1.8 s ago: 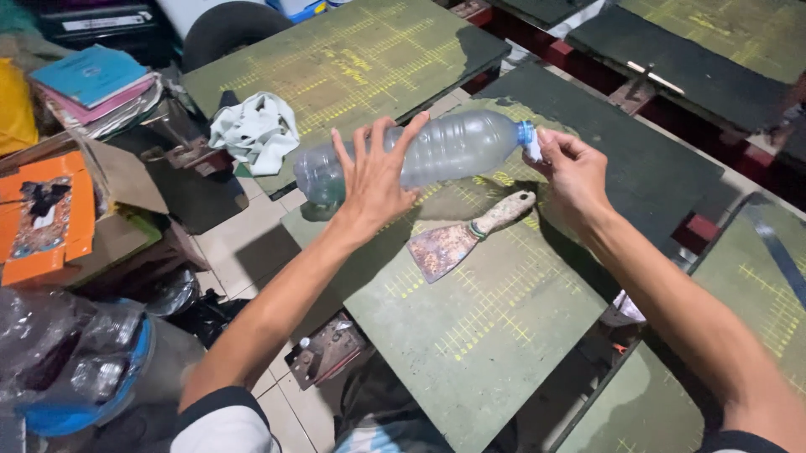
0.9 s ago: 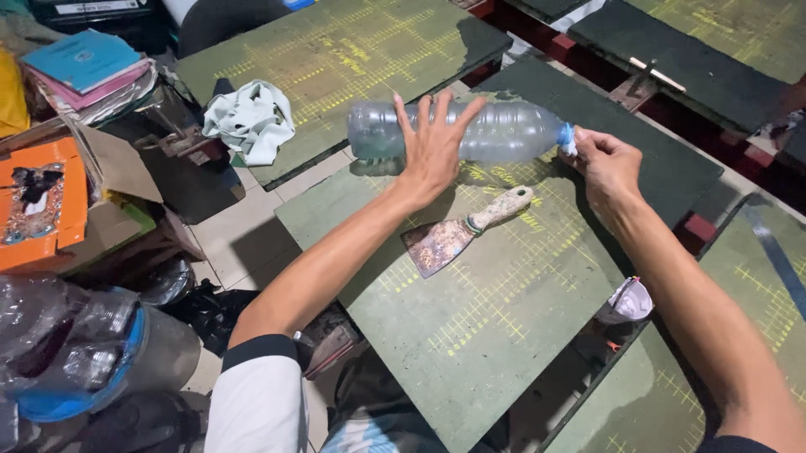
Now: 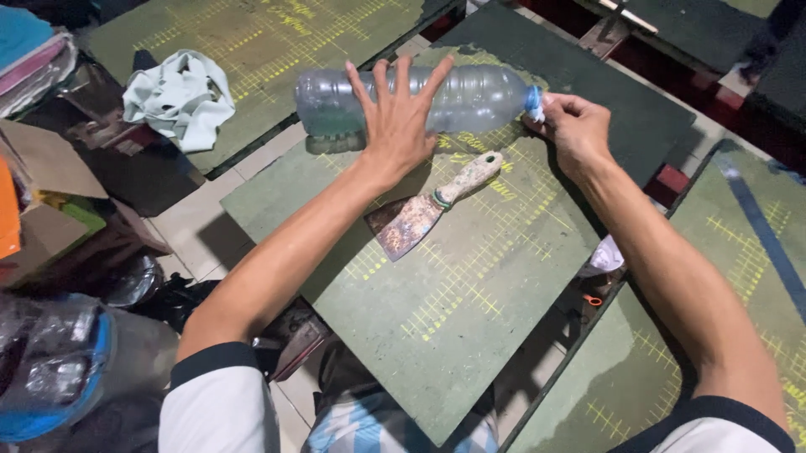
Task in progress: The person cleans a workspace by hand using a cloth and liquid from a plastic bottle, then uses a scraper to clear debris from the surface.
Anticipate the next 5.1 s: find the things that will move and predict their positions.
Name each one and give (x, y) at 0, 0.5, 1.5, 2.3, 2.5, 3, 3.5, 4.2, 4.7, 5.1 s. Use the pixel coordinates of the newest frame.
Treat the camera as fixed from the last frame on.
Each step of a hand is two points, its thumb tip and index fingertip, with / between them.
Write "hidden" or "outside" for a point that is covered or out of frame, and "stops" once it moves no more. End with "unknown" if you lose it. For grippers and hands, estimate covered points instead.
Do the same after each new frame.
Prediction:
clear plastic bottle: (416, 101) (414, 96) (414, 100) (398, 140) (391, 145) (383, 149) (379, 141) (375, 134) (409, 103) (471, 90)
small white cloth wad: (538, 109) (537, 108) (538, 108) (547, 152) (547, 161) (534, 187) (534, 185) (534, 187) (564, 158) (607, 151)
left hand: (432, 135)/(449, 56) (404, 120)/(453, 57) (421, 120)/(451, 58) (409, 184)/(434, 105) (403, 183)/(432, 107) (382, 181)/(437, 115) (364, 170)/(437, 109) (370, 166)/(441, 111) (411, 133)/(473, 75) (447, 108)/(527, 63)
right hand: (543, 97)/(538, 100) (545, 94)/(540, 101) (545, 97)/(540, 101) (538, 141)/(533, 140) (536, 147)/(531, 152) (521, 175)/(517, 182) (520, 171)/(514, 181) (526, 176)/(511, 183) (561, 151)/(550, 152) (602, 141)/(593, 147)

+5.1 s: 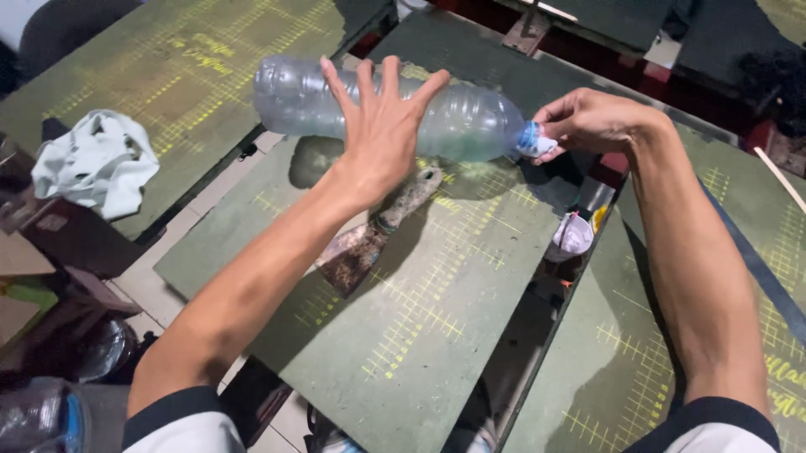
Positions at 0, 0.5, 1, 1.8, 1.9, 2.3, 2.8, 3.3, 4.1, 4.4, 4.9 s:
clear plastic bottle: (393, 109) (404, 116) (405, 117) (406, 112) (407, 112) (404, 112) (404, 107) (404, 104) (404, 99) stops
left hand: (373, 131)/(443, 75) (380, 136)/(456, 86) (386, 136)/(459, 84) (383, 135)/(462, 82) (385, 134)/(463, 81) (384, 134)/(462, 82) (385, 128)/(464, 80) (389, 131)/(464, 78) (392, 129)/(467, 75) (393, 128)/(470, 75) (386, 129)/(474, 72)

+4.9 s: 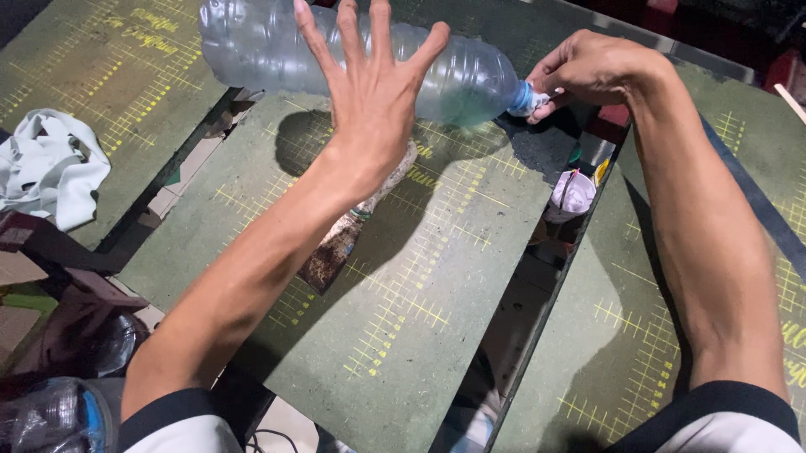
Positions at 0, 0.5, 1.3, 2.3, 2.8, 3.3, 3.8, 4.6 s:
clear plastic bottle: (363, 63) (361, 62) (363, 59) (365, 58) (363, 69) (371, 47) (308, 26) (308, 12)
small white cloth wad: (538, 102) (537, 103) (538, 103) (539, 104) (537, 94) (519, 97) (505, 78) (437, 95)
left hand: (350, 103)/(443, 25) (353, 107)/(444, 25) (357, 106)/(446, 24) (363, 100)/(450, 18) (341, 101)/(425, 26) (391, 96)/outside outside (338, 18)/outside
right hand: (535, 93)/(523, 100) (536, 95)/(523, 101) (530, 96)/(523, 101) (531, 95)/(523, 102) (530, 81)/(522, 89) (514, 83)/(514, 86) (502, 68)/(500, 69) (434, 85)/(434, 90)

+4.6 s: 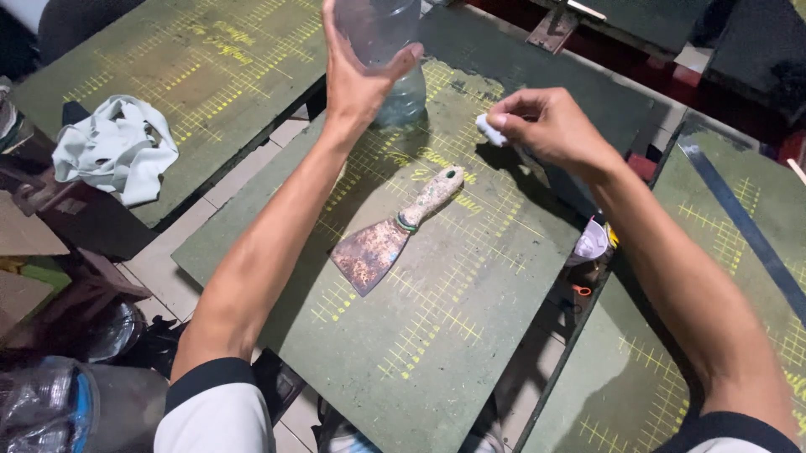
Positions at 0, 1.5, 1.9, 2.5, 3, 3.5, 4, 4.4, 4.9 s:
clear plastic bottle: (384, 44) (359, 30) stops
small white cloth wad: (491, 128) (452, 83) (455, 94) (451, 85) hidden hidden hidden hidden (480, 84)
left hand: (418, 53)/outside (413, 177)/(441, 151) (462, 188)/(477, 163) (479, 179)/(481, 168) (465, 172)/(461, 146) stops
right hand: (490, 120)/(488, 124) (455, 77)/(446, 72) (455, 91)/(460, 93) (451, 80)/(454, 85) (466, 77)/(469, 88) (454, 97)/(457, 100) (485, 83)/(485, 85) (464, 100)/(465, 108) (484, 83)/(482, 91)

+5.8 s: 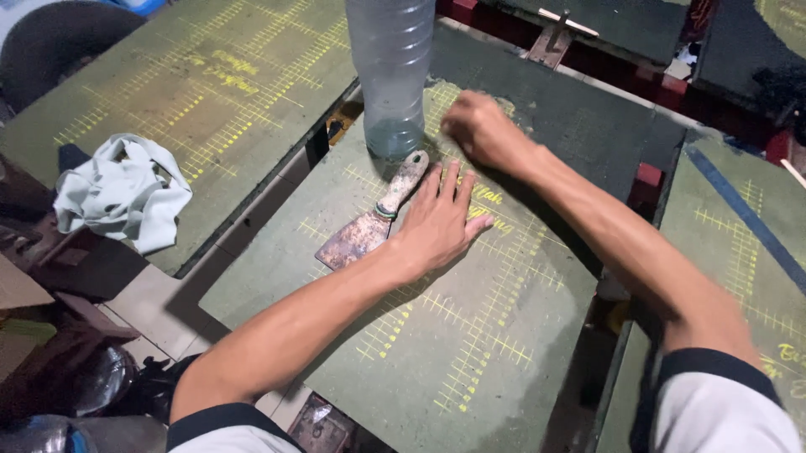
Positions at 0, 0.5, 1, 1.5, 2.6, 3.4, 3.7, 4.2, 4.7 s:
small white cloth wad: (483, 101) (478, 99) (463, 107) hidden hidden hidden hidden hidden hidden
right hand: (449, 135)/(449, 136) (477, 99)/(478, 102) (484, 105)/(471, 113) (477, 111)/(465, 112) (489, 120)/(466, 113) (486, 100)/(474, 101) (491, 99)/(480, 102) (487, 113)/(475, 121) (486, 112)/(473, 118)

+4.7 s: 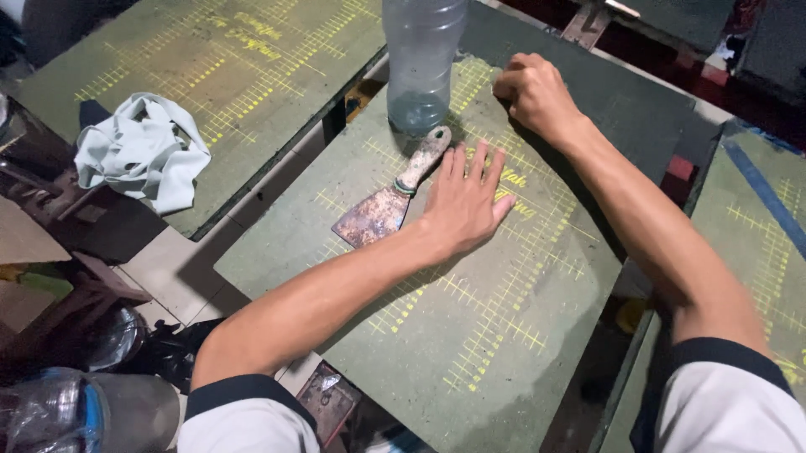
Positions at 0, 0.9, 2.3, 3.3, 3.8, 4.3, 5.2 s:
clear plastic bottle: (422, 48) (422, 48) (422, 48) (422, 48) (419, 37) (235, 26) (208, 37)
small white cloth wad: hidden (540, 90) (534, 88) (429, 107) hidden hidden (220, 102)
rusty scraper with pale handle: (397, 191) (397, 191) (397, 191) (405, 212) (471, 199) (523, 148) (526, 145)
left hand: (514, 198)/(501, 148) (424, 164)/(431, 145) (524, 82)/(519, 72) (450, 109)/(439, 83) (444, 112)/(392, 69) (296, 80)/(214, 57) (311, 122)/(211, 98)
right hand: (516, 93)/(502, 98) (539, 85)/(532, 84) (553, 80)/(544, 81) (448, 213)/(452, 197) (506, 223)/(465, 227) (509, 167)/(501, 138) (506, 132)/(512, 129)

